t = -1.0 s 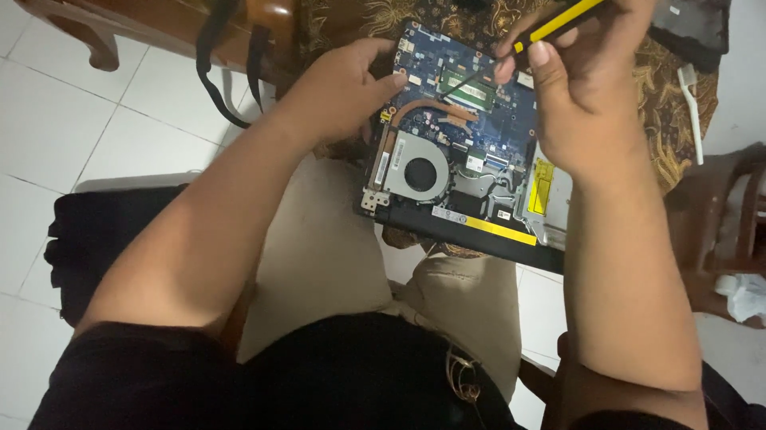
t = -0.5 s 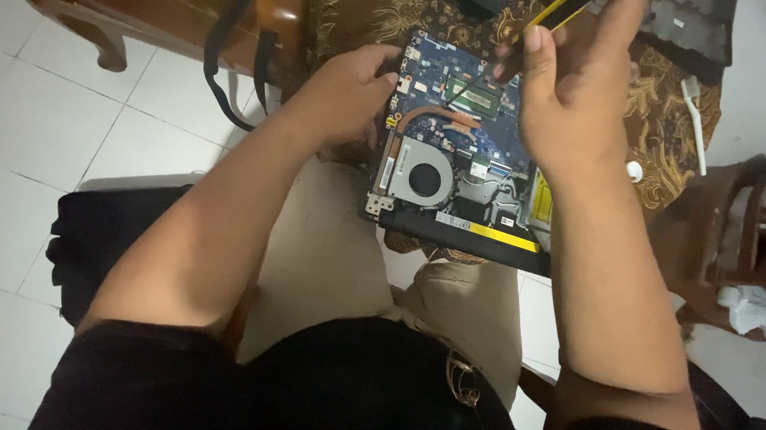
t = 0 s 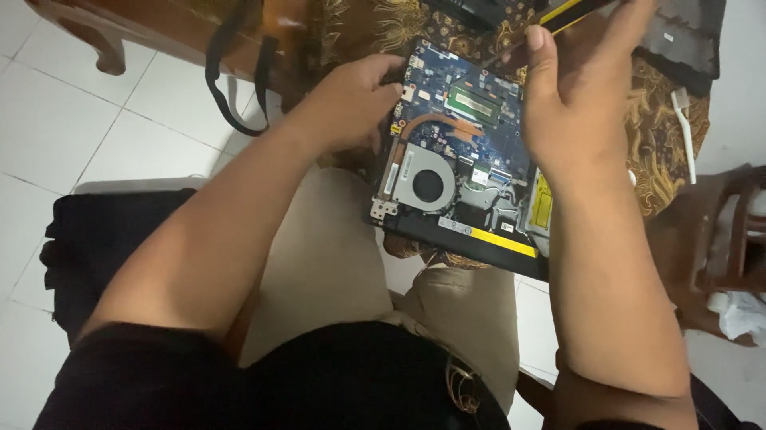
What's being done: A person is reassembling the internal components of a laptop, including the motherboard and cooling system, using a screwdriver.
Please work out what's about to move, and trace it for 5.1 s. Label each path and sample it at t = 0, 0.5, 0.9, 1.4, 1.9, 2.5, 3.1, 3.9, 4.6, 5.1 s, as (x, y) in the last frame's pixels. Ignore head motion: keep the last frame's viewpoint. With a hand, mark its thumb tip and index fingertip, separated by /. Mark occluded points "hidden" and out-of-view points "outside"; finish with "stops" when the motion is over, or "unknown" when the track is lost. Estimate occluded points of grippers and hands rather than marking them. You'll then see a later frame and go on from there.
yellow and black screwdriver: (539, 26) (525, 37) (523, 39) (522, 40) (516, 44) (529, 81) (518, 88) (535, 85) (575, 116) (573, 115)
right hand: (544, 26)/outside (541, 37)/outside (539, 36)/outside (535, 37)/outside (534, 43)/outside (541, 77)/(586, 28) (527, 90)/(567, 41) (532, 82)/(602, 21) (577, 115)/(642, 68) (575, 117)/(638, 69)

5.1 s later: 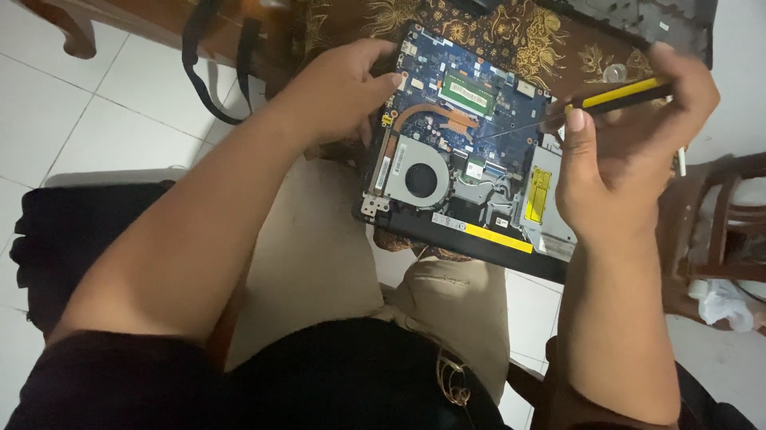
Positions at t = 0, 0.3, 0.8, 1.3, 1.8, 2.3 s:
yellow and black screwdriver: (577, 106) (568, 107) (572, 103) (581, 113) (583, 139) (606, 105)
right hand: (578, 108)/(649, 58) (581, 110)/(631, 62) (606, 97)/(638, 54) (576, 116)/(658, 67) (587, 144)/(657, 117) (627, 113)/(690, 96)

